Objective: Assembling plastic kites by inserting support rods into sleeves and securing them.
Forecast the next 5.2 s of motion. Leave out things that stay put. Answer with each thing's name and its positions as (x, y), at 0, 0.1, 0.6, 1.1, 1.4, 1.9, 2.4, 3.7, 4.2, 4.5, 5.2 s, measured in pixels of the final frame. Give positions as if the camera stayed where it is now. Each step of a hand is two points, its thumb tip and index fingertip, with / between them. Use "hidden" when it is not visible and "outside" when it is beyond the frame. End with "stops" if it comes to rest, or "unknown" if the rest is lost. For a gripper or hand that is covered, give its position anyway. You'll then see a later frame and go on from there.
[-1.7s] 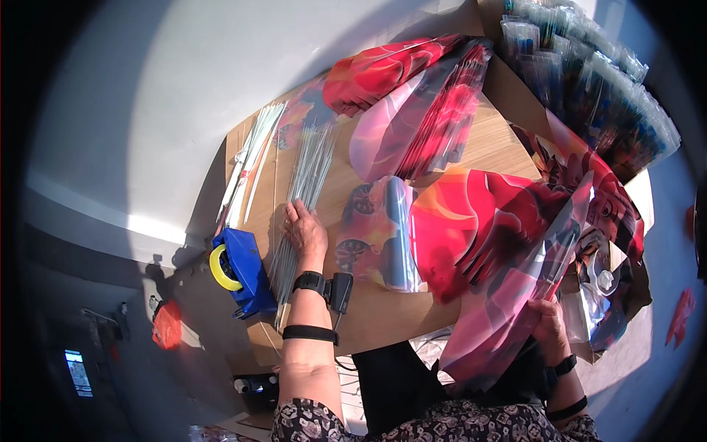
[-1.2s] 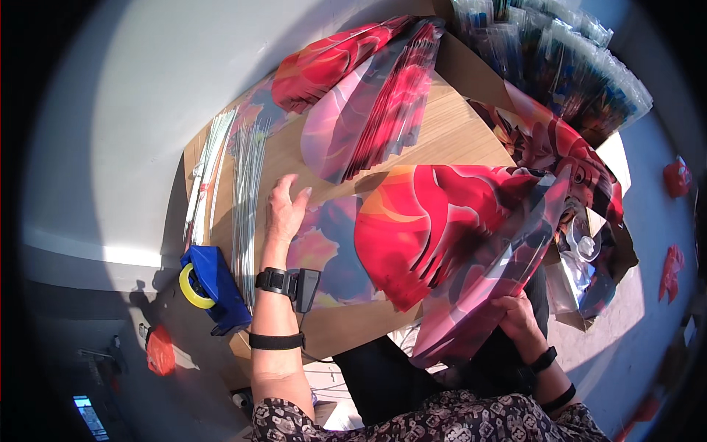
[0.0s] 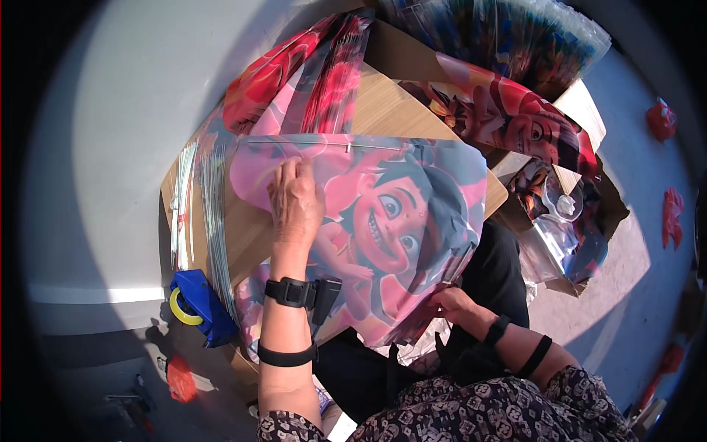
pink cartoon-printed plastic kite sheet: (359, 238) (358, 238) (342, 239) (338, 239) (332, 231) (334, 238) (345, 232) stops
thin white support rod: hidden hidden hidden hidden hidden (214, 258) (334, 240) (383, 235) (384, 233) (383, 233) (390, 224)
left hand: (316, 187)/(308, 161) (377, 229)/(357, 192) (393, 247)/(354, 205) (277, 274)/(249, 264) (230, 260)/(222, 260) (215, 260)/(212, 260) (321, 267)/(320, 266) (361, 252)/(366, 242) (369, 245)/(375, 236) (362, 249)/(369, 237) (367, 241)/(372, 233)
right hand: (427, 302)/(421, 292) (425, 301)/(419, 292) (415, 301)/(410, 287) (419, 205)/(418, 167) (419, 200)/(417, 162) (417, 202)/(414, 165) (422, 241)/(418, 231) (406, 227)/(406, 221) (403, 230)/(403, 223) (407, 222)/(407, 218) (404, 227)/(404, 221)

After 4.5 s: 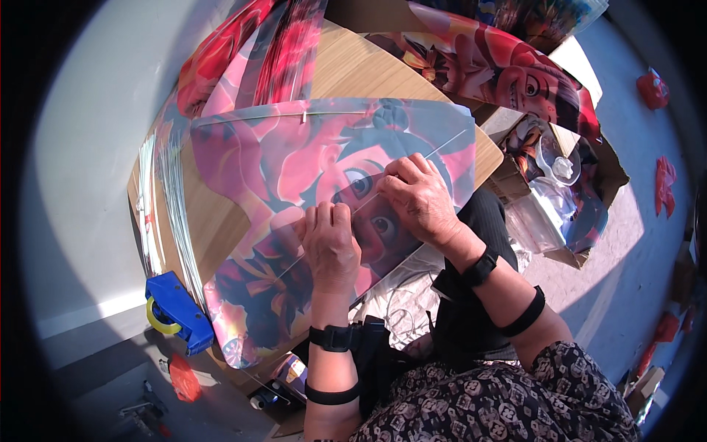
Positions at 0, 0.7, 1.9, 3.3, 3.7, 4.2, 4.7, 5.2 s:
pink cartoon-printed plastic kite sheet: (318, 210) (318, 210) (318, 210) (315, 228) (307, 229) (303, 230) (310, 229) (311, 223)
thin white support rod: (360, 209) (367, 197) stops
left hand: (338, 230)/(344, 215) (342, 220)/(347, 211) (348, 225)/(349, 206) (367, 273)/(319, 251) (367, 286)/(323, 265) (311, 335)/(289, 326) (322, 327)/(296, 316) (317, 325)/(295, 315)
right hand: (387, 194)/(386, 190) (384, 201)/(383, 193) (381, 199)/(383, 193) (401, 187)/(395, 172) (386, 222)/(381, 213) (381, 250)/(375, 243) (372, 249)/(370, 243) (370, 253)/(370, 245)

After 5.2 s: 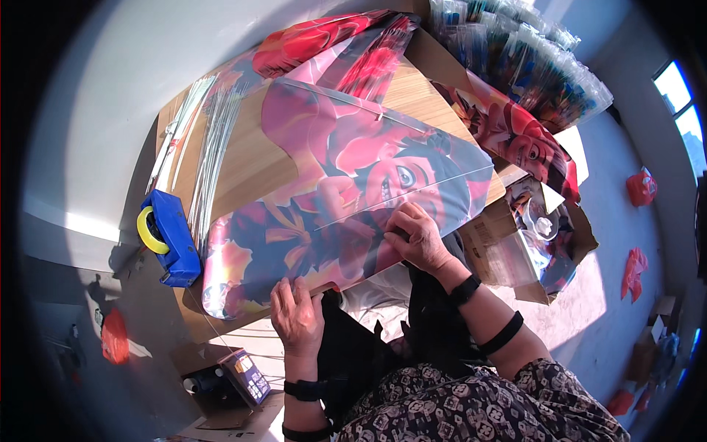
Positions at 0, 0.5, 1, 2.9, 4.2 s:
left hand: (315, 297)/(300, 279) (373, 271)/(359, 226) (372, 270)/(356, 226) (377, 265)/(350, 219) (331, 226)/(323, 199)
right hand: (391, 238)/(395, 230) (389, 237)/(393, 229) (386, 236)/(390, 227) (411, 253)/(410, 249) (415, 240)/(421, 208)

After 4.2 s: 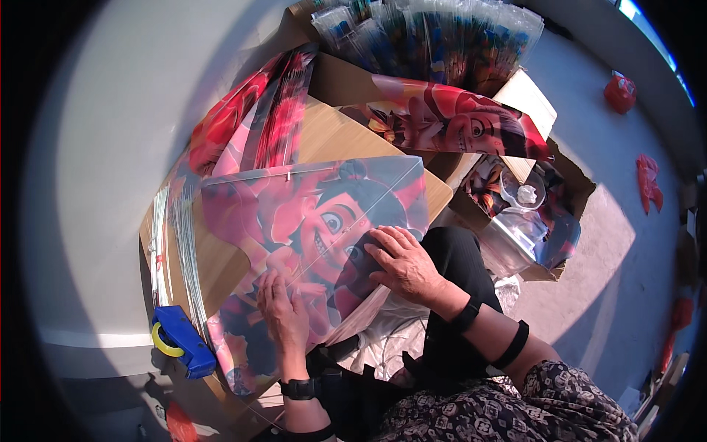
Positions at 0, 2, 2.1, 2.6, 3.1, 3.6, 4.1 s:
left hand: (296, 293)/(279, 273) (333, 270)/(307, 240) (334, 269)/(307, 239) (320, 273)/(306, 251) (310, 268)/(307, 261) (310, 267)/(307, 259) (311, 265)/(307, 254)
right hand: (375, 280)/(368, 248) (377, 259)/(376, 215) (387, 248)/(390, 206) (359, 246)/(356, 208) (364, 248)/(362, 213) (367, 244)/(365, 211) (369, 241)/(367, 208)

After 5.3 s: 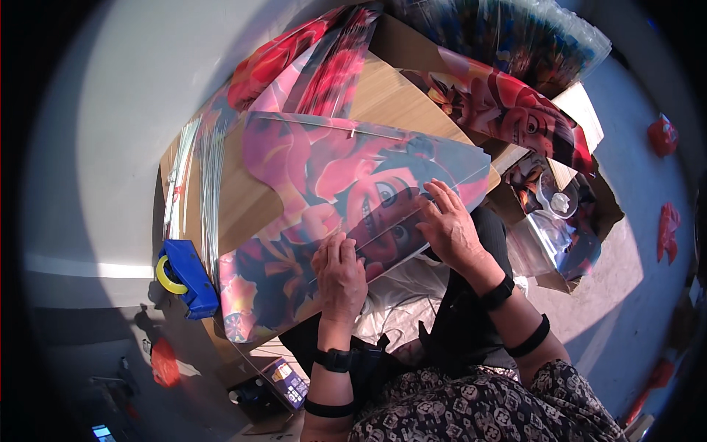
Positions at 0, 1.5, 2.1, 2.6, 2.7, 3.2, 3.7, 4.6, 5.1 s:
left hand: (356, 262)/(352, 242) (359, 259)/(352, 244) (357, 261)/(352, 244) (352, 264)/(350, 249) (352, 264)/(351, 249) (345, 252)/(342, 247) (346, 246)/(345, 242) stops
right hand: (422, 228)/(419, 200) (429, 222)/(427, 199) (436, 224)/(438, 199) (437, 228)/(438, 208) (435, 231)/(435, 211) (421, 231)/(421, 210) (423, 227)/(423, 208) stops

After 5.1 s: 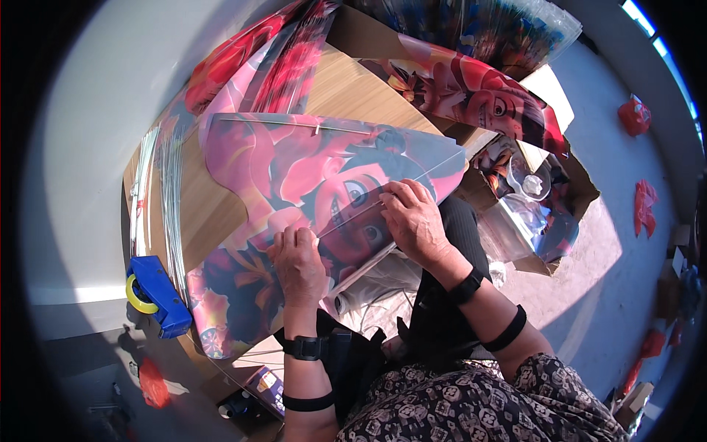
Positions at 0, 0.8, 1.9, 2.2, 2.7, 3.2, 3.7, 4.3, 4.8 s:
left hand: (313, 243)/(312, 238) (278, 249)/(269, 235) (236, 252)/(228, 248) (227, 238)/(218, 235) (303, 257)/(296, 245) (293, 250)/(292, 244) (297, 244)/(295, 239) (290, 246)/(288, 243) (289, 246)/(288, 243)
right hand: (388, 217)/(385, 198) (390, 216)/(387, 195) (389, 211)/(385, 188) (379, 208)/(377, 182) (375, 207)/(375, 184) (380, 204)/(378, 191) (368, 207)/(368, 197) stops

